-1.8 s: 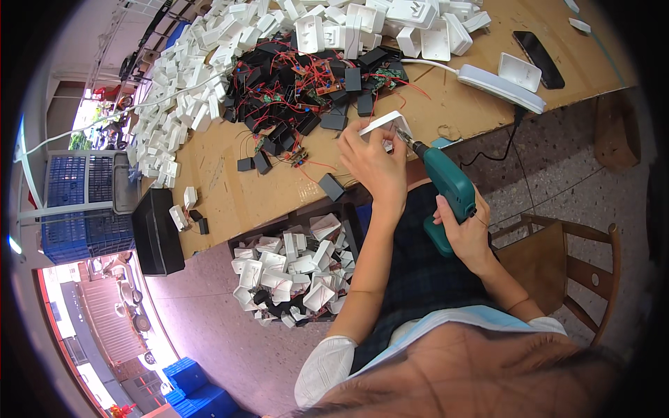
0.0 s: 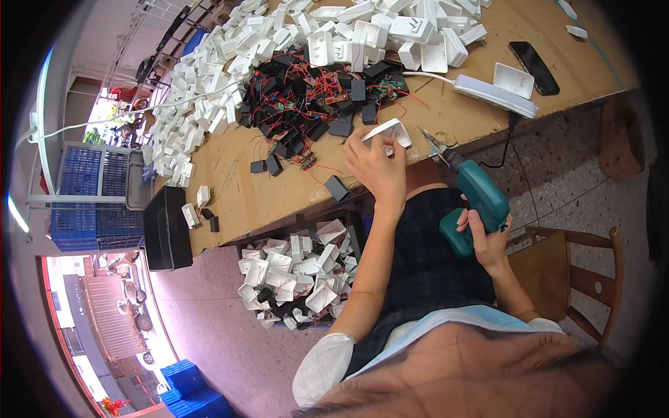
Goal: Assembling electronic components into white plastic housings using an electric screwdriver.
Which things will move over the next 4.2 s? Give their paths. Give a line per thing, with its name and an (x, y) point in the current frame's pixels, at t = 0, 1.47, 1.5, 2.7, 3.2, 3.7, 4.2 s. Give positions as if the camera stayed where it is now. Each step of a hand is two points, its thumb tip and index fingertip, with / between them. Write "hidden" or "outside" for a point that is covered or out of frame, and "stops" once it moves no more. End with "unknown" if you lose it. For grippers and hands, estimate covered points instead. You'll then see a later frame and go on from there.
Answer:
teal pistol-grip power tool: (480, 192) (492, 170) (491, 170) (505, 178) (481, 189) (448, 193) (441, 189)
white plastic housing: (389, 135) (211, 188) stops
left hand: (395, 145)/(389, 145) (229, 121)/(218, 126) (234, 120)/(224, 126) (329, 175)/(329, 165) (359, 169)/(356, 164) (388, 152)/(382, 149) (388, 150)/(382, 148)
right hand: (467, 210)/(468, 197) (485, 186)/(477, 170) (483, 187)/(476, 171) (493, 195)/(485, 178) (471, 207)/(465, 190) (444, 207)/(448, 193) (436, 203)/(442, 187)

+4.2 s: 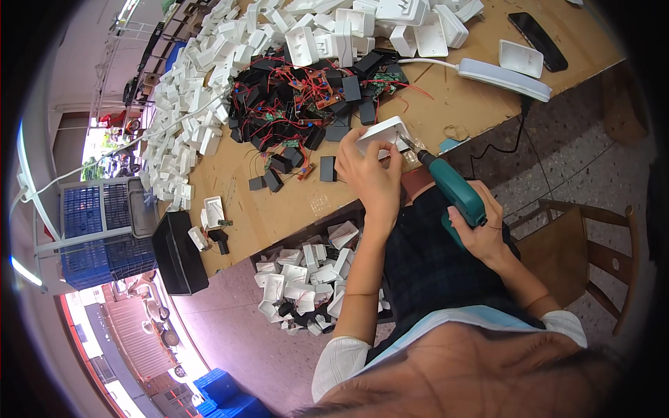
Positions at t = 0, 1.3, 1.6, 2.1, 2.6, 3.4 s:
teal pistol-grip power tool: (456, 189) (461, 179) (462, 179) (462, 177) (475, 181) (505, 182)
left hand: (393, 149)/(386, 149) (395, 147)/(389, 148) (396, 147)/(389, 148) (396, 146)/(390, 147) (396, 146)/(391, 147) (408, 176)/(401, 166)
right hand: (452, 205)/(457, 187) (452, 198)/(454, 192) (454, 196)/(454, 197) (454, 194)/(453, 199) (465, 202)/(460, 189) (493, 200)/(485, 190)

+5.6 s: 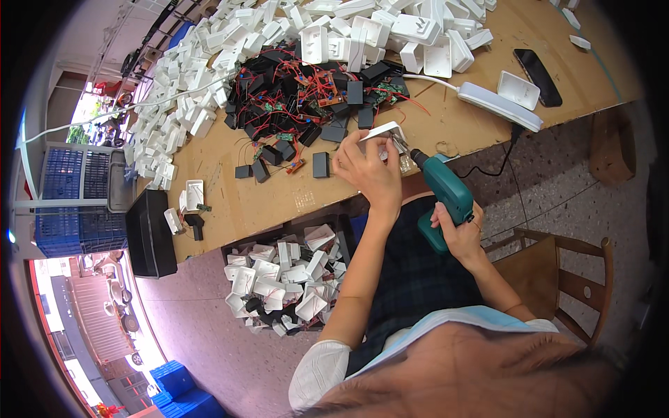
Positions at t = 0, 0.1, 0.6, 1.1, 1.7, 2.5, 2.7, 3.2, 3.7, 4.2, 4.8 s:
teal pistol-grip power tool: (446, 188) (445, 188) (441, 190) (481, 209) (492, 209) (494, 186) (492, 186) (490, 190) (500, 196) (493, 200) (482, 201)
white plastic housing: hidden (383, 139) (384, 139) (384, 140) (382, 141) (198, 197) stops
white plastic housing: hidden hidden hidden hidden hidden hidden (200, 119) (338, 149) (378, 144) stops
black battery with wired circuit board: (260, 170) (260, 170) (260, 170) (260, 170) (260, 170) (260, 170) (260, 170) (260, 170) (260, 170) (260, 170) (303, 188)
right hand: (434, 206)/(439, 200) (434, 205)/(439, 200) (432, 207)/(439, 199) (463, 224)/(464, 210) (477, 225)/(470, 208) (484, 201)/(474, 179) (481, 199)/(471, 177) (478, 204)/(467, 181) (486, 211)/(476, 189) (482, 214)/(472, 191) (467, 215)/(465, 199)

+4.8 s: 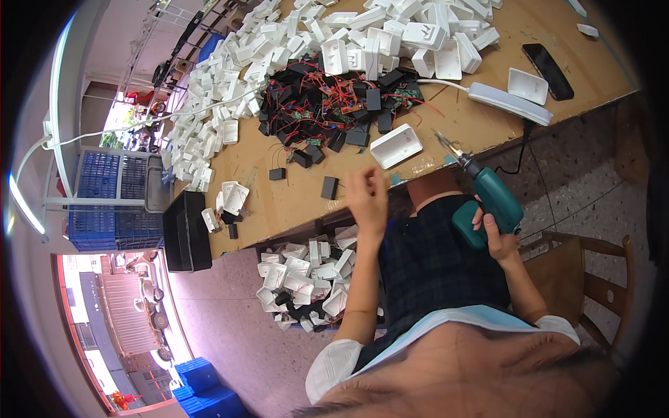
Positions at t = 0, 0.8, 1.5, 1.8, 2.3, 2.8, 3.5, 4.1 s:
teal pistol-grip power tool: (497, 198) (462, 187) (463, 184) (464, 183) (465, 181) (466, 181) (463, 187) (493, 203)
black battery with wired circuit board: (329, 188) (348, 188) stops
left hand: (375, 171)/(371, 169) (402, 150)/(398, 150) (404, 149)/(399, 149) (404, 148)/(399, 149) (404, 148)/(400, 149) (404, 148)/(399, 149) (405, 147)/(400, 148) (373, 157)/(365, 154)
right hand: (482, 212)/(481, 197) (457, 200)/(459, 190) (453, 200)/(457, 194) (454, 198)/(456, 191) (458, 194)/(454, 192) (455, 197)/(456, 191) (455, 202)/(459, 190) (482, 216)/(480, 204)

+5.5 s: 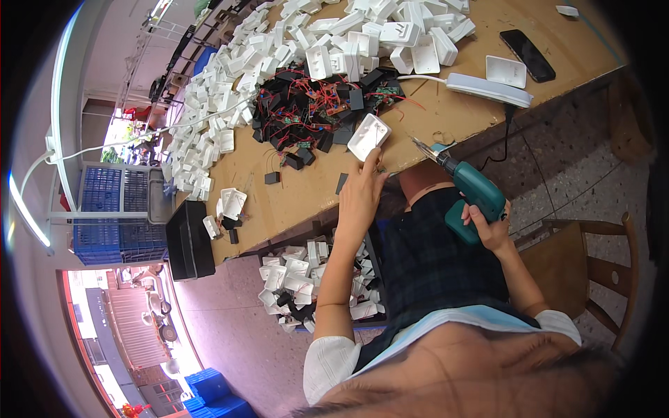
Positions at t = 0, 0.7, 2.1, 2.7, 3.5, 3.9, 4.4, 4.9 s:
teal pistol-grip power tool: (478, 189) (479, 183) (467, 172) (450, 165) (450, 162) (451, 160) (449, 159) (444, 167)
white plastic housing: (369, 137) (367, 131) (381, 132) stops
left hand: (384, 174)/(374, 154) (392, 160)/(387, 156) (392, 143)/(386, 145) stops
right hand: (466, 206)/(466, 193) (467, 200)/(466, 187) (458, 190)/(458, 180) (443, 181)/(447, 174) (442, 180)/(444, 172) (442, 177)/(443, 171) (441, 174)/(440, 179) (436, 185)/(439, 178)

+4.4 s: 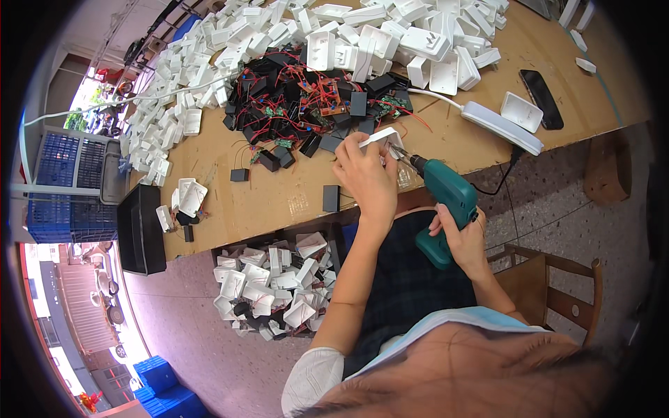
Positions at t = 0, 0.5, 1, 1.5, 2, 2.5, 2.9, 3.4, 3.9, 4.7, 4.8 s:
teal pistol-grip power tool: (450, 190) (441, 197) (475, 214) (500, 218) (496, 208) (503, 194) (516, 198) (517, 201) (516, 205) (505, 205) (507, 207)
white plastic housing: (382, 144) (383, 143) (384, 144) (382, 147) (365, 164) (165, 184) (183, 165) stops
white plastic housing: (320, 51) (320, 51) (320, 51) (320, 51) (320, 51) (320, 51) (320, 51) (374, 126) (383, 158) stops
black battery with wired circuit board: (331, 199) (331, 199) (331, 199) (331, 199) (257, 202) (219, 204) (212, 164) stops
left hand: (387, 158)/(381, 154) (388, 157)/(381, 155) (386, 157)/(380, 153) (390, 159)/(370, 138) (358, 174)/(345, 150) (170, 186)/(177, 185) (312, 54)/(286, 46) (378, 141)/(367, 101) (253, 159)/(240, 157) (252, 195)/(253, 187) (254, 199)/(255, 193)
right hand: (439, 204)/(436, 209) (430, 214)/(433, 207) (460, 232)/(454, 215) (484, 233)/(480, 215) (483, 224)/(475, 208) (493, 210)/(485, 194) (501, 210)/(496, 196) (505, 216)/(496, 199) (506, 220)/(497, 201) (494, 223)/(484, 203) (494, 223)/(484, 203)

